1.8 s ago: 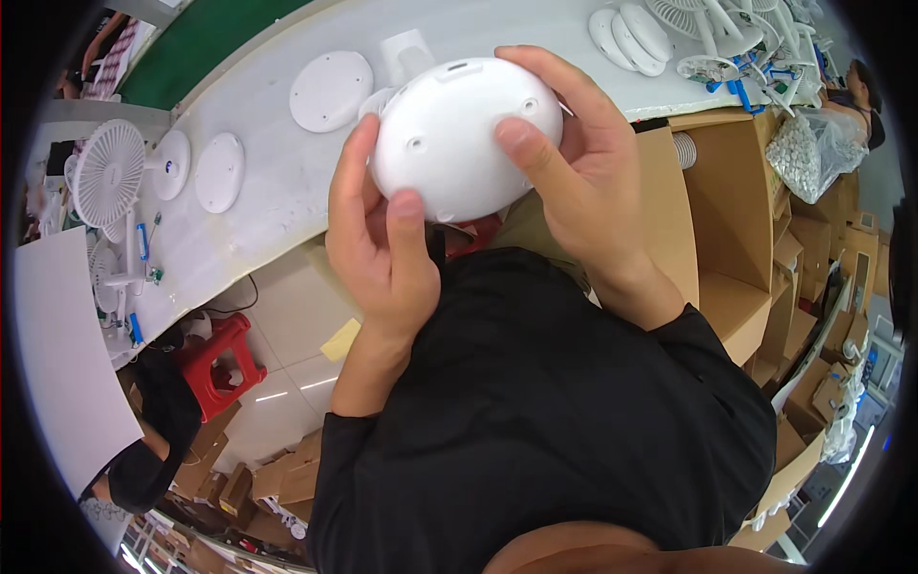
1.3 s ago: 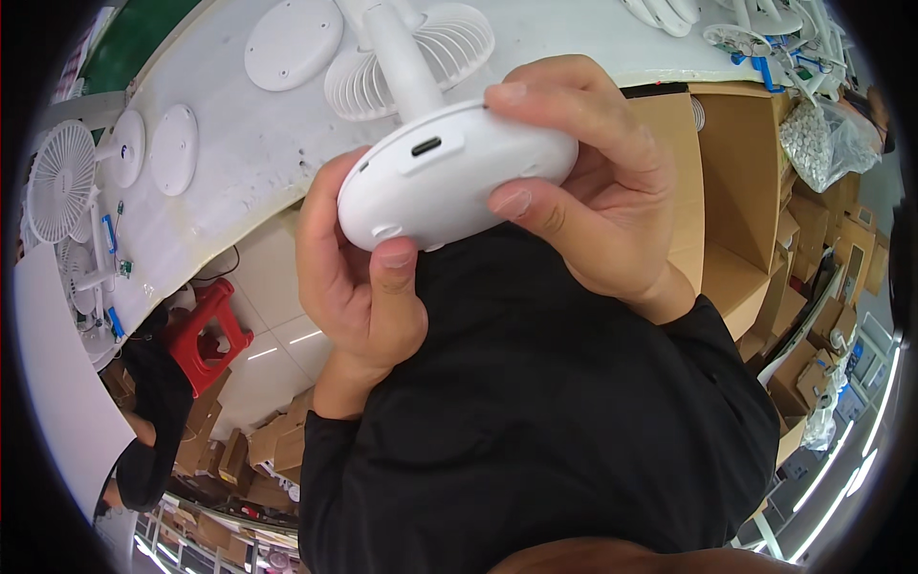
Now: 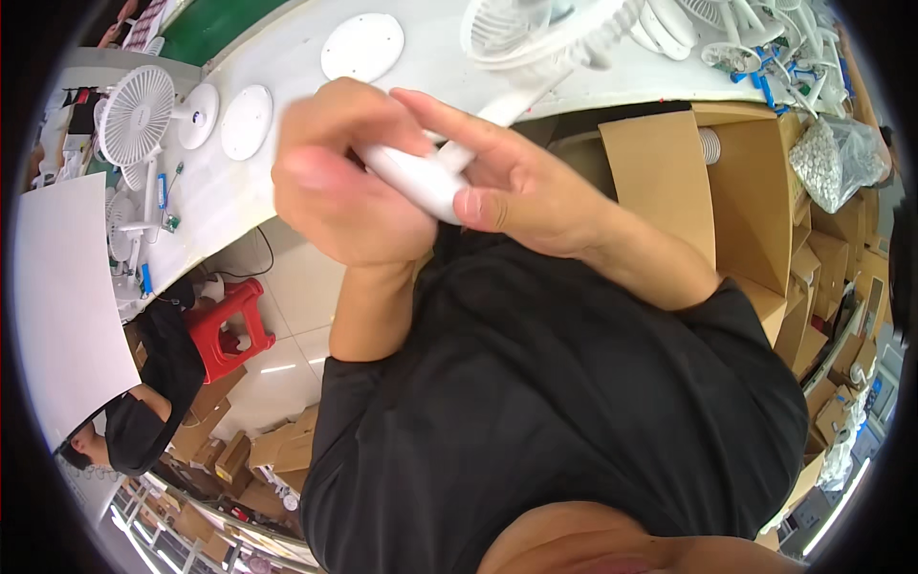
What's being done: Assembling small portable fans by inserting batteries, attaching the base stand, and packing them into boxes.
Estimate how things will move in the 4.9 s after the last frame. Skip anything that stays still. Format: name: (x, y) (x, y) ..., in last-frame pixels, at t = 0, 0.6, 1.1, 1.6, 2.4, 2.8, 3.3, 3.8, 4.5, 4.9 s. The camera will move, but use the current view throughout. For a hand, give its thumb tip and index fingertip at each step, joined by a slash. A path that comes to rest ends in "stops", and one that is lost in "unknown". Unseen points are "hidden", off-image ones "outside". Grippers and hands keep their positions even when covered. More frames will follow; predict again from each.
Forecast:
white portable fan: (495, 115) (513, 125) (552, 148) (493, 29) outside stops
round white base cover: (412, 187) (407, 200) (421, 217) (446, 110) outside stops
white portable fan: hidden hidden hidden outside outside outside (505, 94) (466, 108) (459, 122) (454, 118)
blue cylindrical battery: hidden hidden hidden outside outside (455, 2) (493, 196) (498, 193) (510, 204) (503, 204)
left hand: (275, 134)/(386, 99) (285, 125)/(391, 127) (312, 124)/(411, 137) (367, 63)/(399, 67) (319, 170)/(319, 166) (340, 122)/(336, 113) (495, 114)/(469, 77) (430, 91)/(417, 88) (439, 117)/(427, 106) (429, 116)/(422, 105)
right hand: (448, 195)/(392, 102) (453, 237)/(395, 98) (456, 266)/(421, 97) (464, 134)/(447, 83) outside outside (525, 115)/(520, 88) (467, 79)/(448, 66) (466, 93)/(448, 79) (467, 91)/(452, 80)

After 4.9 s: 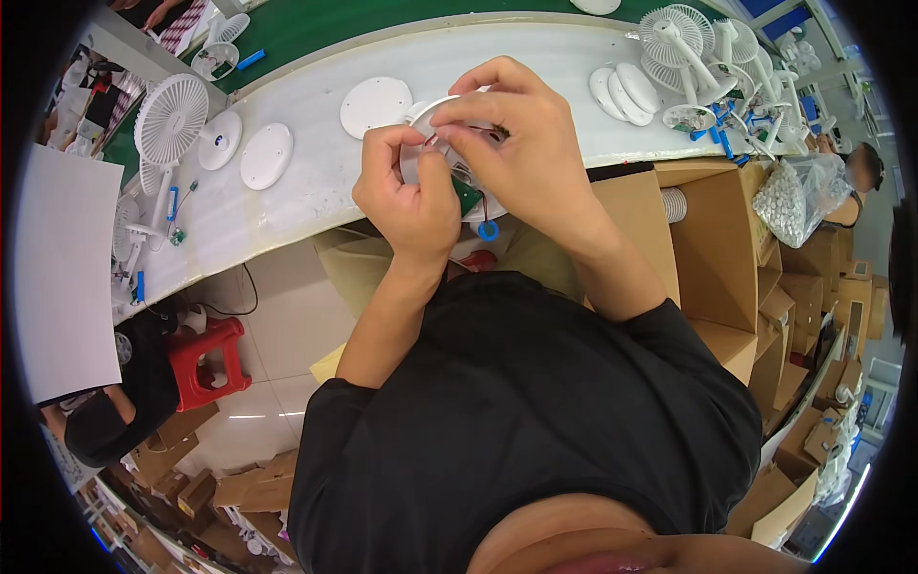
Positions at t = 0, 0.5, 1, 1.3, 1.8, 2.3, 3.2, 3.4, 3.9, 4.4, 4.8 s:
white portable fan: (453, 151) (461, 157) (459, 163) (463, 165) (478, 102) (515, 119) (445, 105) (454, 106) (443, 114) (416, 130) (428, 137)
blue cylindrical battery: (488, 230) (483, 228) (487, 238) (497, 233) (530, 153) (556, 90) (444, 109) (450, 110) (430, 120) (406, 137) (417, 146)
round white base cover: (637, 88) (637, 88) (637, 88) (637, 88) (637, 88) (637, 88) (637, 88) (637, 88) (637, 88) (600, 92) (578, 84)
left hand: (430, 152)/(425, 142) (430, 148)/(432, 139) (423, 164)/(425, 156) (422, 166)/(425, 154) (453, 133)/(446, 120) (483, 144)/(475, 133) (421, 113)/(399, 121) (424, 115)/(402, 120) (391, 125)/(385, 128) (356, 155)/(360, 143) (372, 157)/(357, 121)
right hand: (463, 132)/(452, 122) (465, 125)/(453, 115) (461, 142)/(444, 136) (463, 139)/(446, 126) (574, 127)/(562, 126) (557, 114)/(556, 110) (481, 123)/(471, 101) (484, 132)/(475, 105) (479, 132)/(471, 93) (584, 97)/(600, 86) (576, 90)/(599, 59)

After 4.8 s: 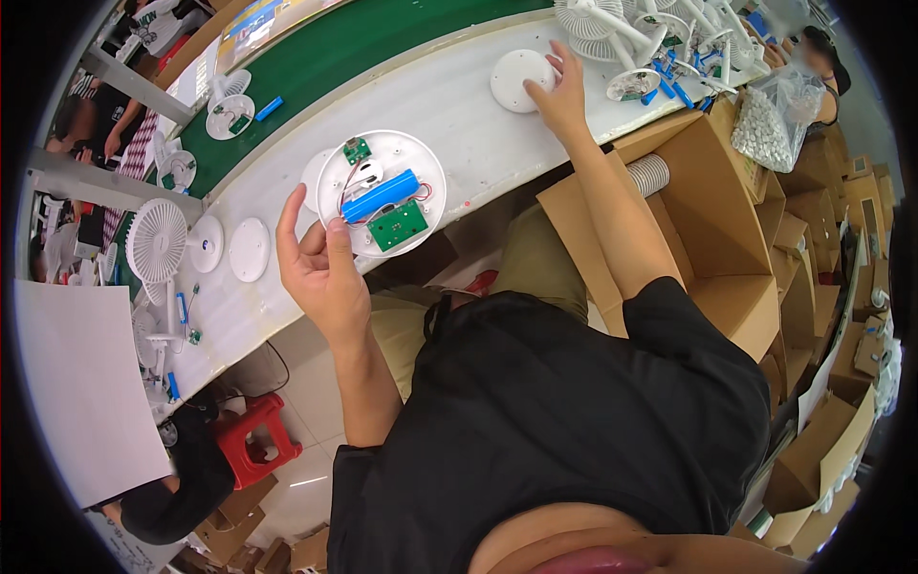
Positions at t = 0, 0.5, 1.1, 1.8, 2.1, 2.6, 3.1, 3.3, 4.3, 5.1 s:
white portable fan: (380, 191) (321, 237) (315, 222) (381, 225) (390, 233) (345, 220) (384, 275) (353, 326) (401, 318) (336, 356)
blue cylindrical battery: (380, 197) (408, 199) hidden hidden hidden hidden hidden hidden hidden hidden
round white base cover: (522, 80) (511, 117) (383, 219) (405, 256) (417, 270) (352, 285) (370, 329) (332, 355) (356, 358) (356, 356)
left hand: (340, 221)/(317, 192) (364, 231)/(336, 201) (378, 256)/(345, 227) (393, 291)/(371, 254) (405, 304)/(377, 266) (295, 240)/(340, 244) (329, 295)/(383, 265) (288, 272)/(345, 258) (278, 320)/(351, 306) (306, 268)/(374, 258)
right hand: (525, 85)/(537, 47) (542, 114)/(547, 53) (439, 198)/(434, 147) (437, 272)/(415, 205) (433, 287)/(404, 232) (424, 301)/(401, 258) (418, 312)/(370, 233) (422, 322)/(368, 218) (417, 370)/(346, 220) (437, 366)/(366, 243)

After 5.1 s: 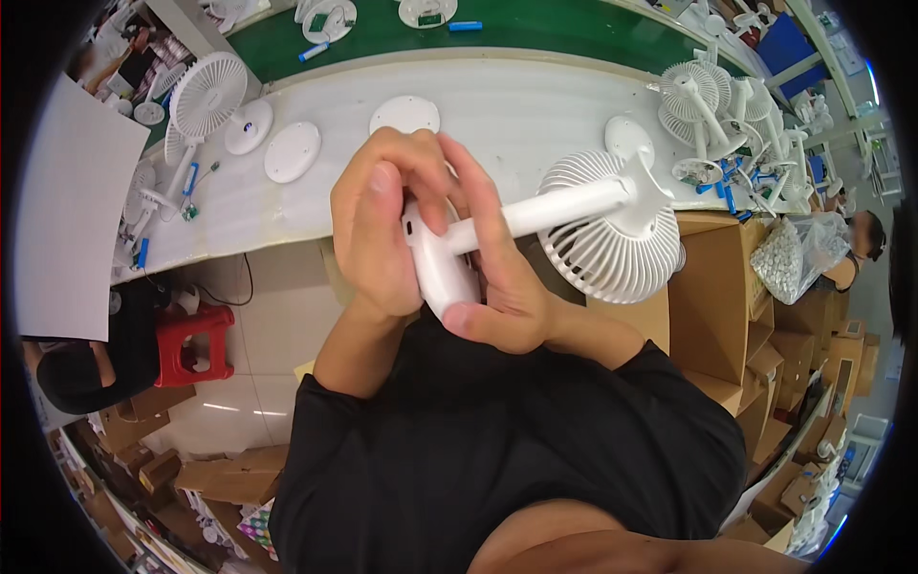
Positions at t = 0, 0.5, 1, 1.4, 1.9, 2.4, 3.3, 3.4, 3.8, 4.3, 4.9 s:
white portable fan: (538, 222) (524, 37) (592, 18) (592, 18) (592, 18) (592, 18) (592, 18) (592, 18) (592, 18) (592, 18) hidden
round white base cover: (427, 273) (506, 52) (589, 20) (589, 20) (589, 20) (589, 20) (589, 20) (589, 20) (589, 20) (589, 20) hidden
white portable fan: (427, 10) (427, 10) (427, 10) (441, 21) (473, 136) (471, 145) (500, 122) (496, 118) (505, 135) (502, 135) (482, 132)
blue cylindrical battery: (465, 26) (465, 26) (465, 26) (448, 61) (467, 111) (502, 219) (540, 178) (531, 178) (522, 182) (505, 134) (487, 131)
round white base cover: (628, 139) (628, 139) (628, 139) (628, 139) (628, 139) (628, 139) (628, 139) (628, 139) (628, 139) (628, 139) (598, 140)
left hand: (370, 179)/(437, 203) (394, 158)/(398, 152) (311, 189)/(312, 179) (318, 188)/(317, 180) (484, 169)/(476, 136) (447, 150)/(443, 136) (456, 130)/(458, 114) (457, 133)/(458, 116) (463, 147)/(466, 132) (471, 140)/(464, 127) (433, 132)/(435, 120)
right hand: (442, 334)/(437, 184) (523, 76)/(525, 48) (477, 10)/outside (469, 17)/(466, 15) (519, 156)/(517, 149) (484, 137)/(471, 118) (545, 192)/(552, 157) (539, 194)/(541, 160) (546, 187)/(535, 157) (531, 145)/(530, 127) (600, 145)/(611, 112)

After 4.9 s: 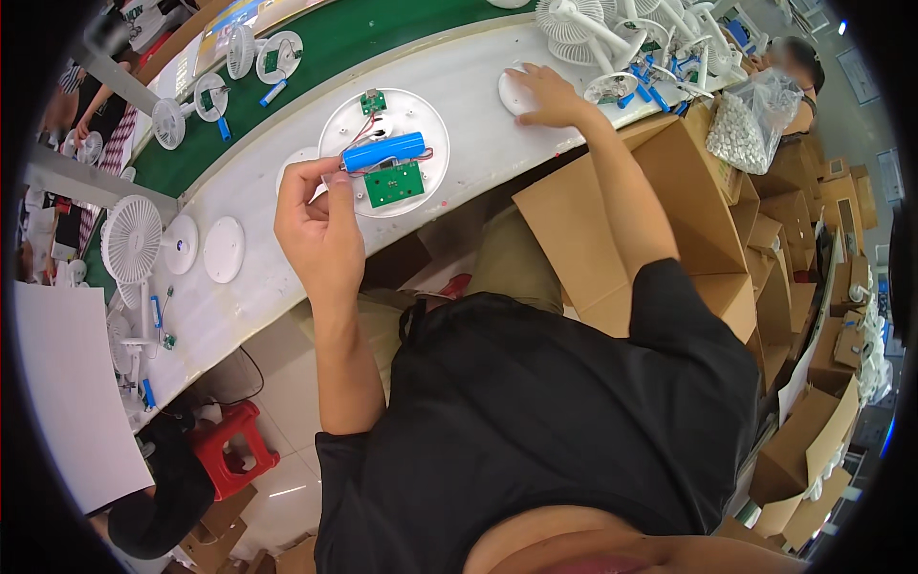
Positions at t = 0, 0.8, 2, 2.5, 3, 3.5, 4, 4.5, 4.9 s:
white portable fan: (383, 151) (374, 168) (378, 218) (381, 227) (434, 198) (424, 203) (443, 214) (458, 226) (471, 220)
blue cylindrical battery: (383, 151) (373, 169) hidden hidden hidden hidden hidden hidden hidden
round white base cover: (521, 93) (502, 183) (390, 250) (397, 274) (374, 279) (352, 285) (352, 298) (376, 311) (382, 312)
left hand: (339, 173)/(336, 161) (332, 198)/(313, 169) (357, 286)/(325, 248) (356, 301)/(349, 262) (269, 236)/(320, 227) (250, 270)/(315, 251) (246, 290)/(324, 262) (293, 280)/(352, 277) (293, 293)/(344, 258)
right hand: (525, 97)/(522, 60) (544, 181)/(537, 135) (417, 252)/(412, 194) (402, 291)/(381, 248) (408, 312)/(363, 234) (400, 329)/(345, 234) (378, 335)/(329, 226) (392, 354)/(337, 234) (414, 361)/(342, 216)

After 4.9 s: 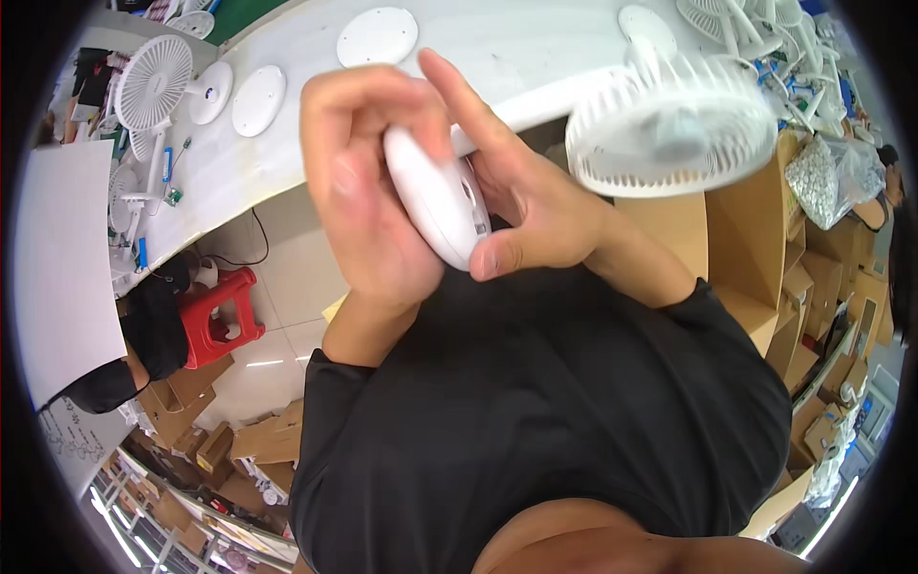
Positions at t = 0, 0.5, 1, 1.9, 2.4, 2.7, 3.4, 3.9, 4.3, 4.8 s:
white portable fan: (552, 136) (555, 153) (500, 39) outside outside outside outside hidden hidden hidden
round white base cover: (423, 204) (422, 212) (442, 123) outside outside outside outside hidden hidden hidden
white portable fan: hidden hidden outside outside outside outside (526, 14) (507, 31) (510, 26) (507, 1)
blue cylindrical battery: hidden hidden outside outside outside outside (563, 109) (568, 123) (588, 103) (598, 51)
left hand: (339, 146)/(424, 118) (280, 133)/(382, 66) (363, 64)/(389, 58) (336, 116)/(331, 107) (339, 118)/(336, 111) (337, 118)/(334, 112) (503, 23)/outside (470, 36)/(451, 13) (462, 31)/(455, 13) (453, 25)/(442, 17)
right hand: (468, 277)/(420, 76) (455, 295)/(419, 82) (453, 160)/(425, 96) outside outside outside outside (511, 16)/outside outside (579, 66)/(546, 47)

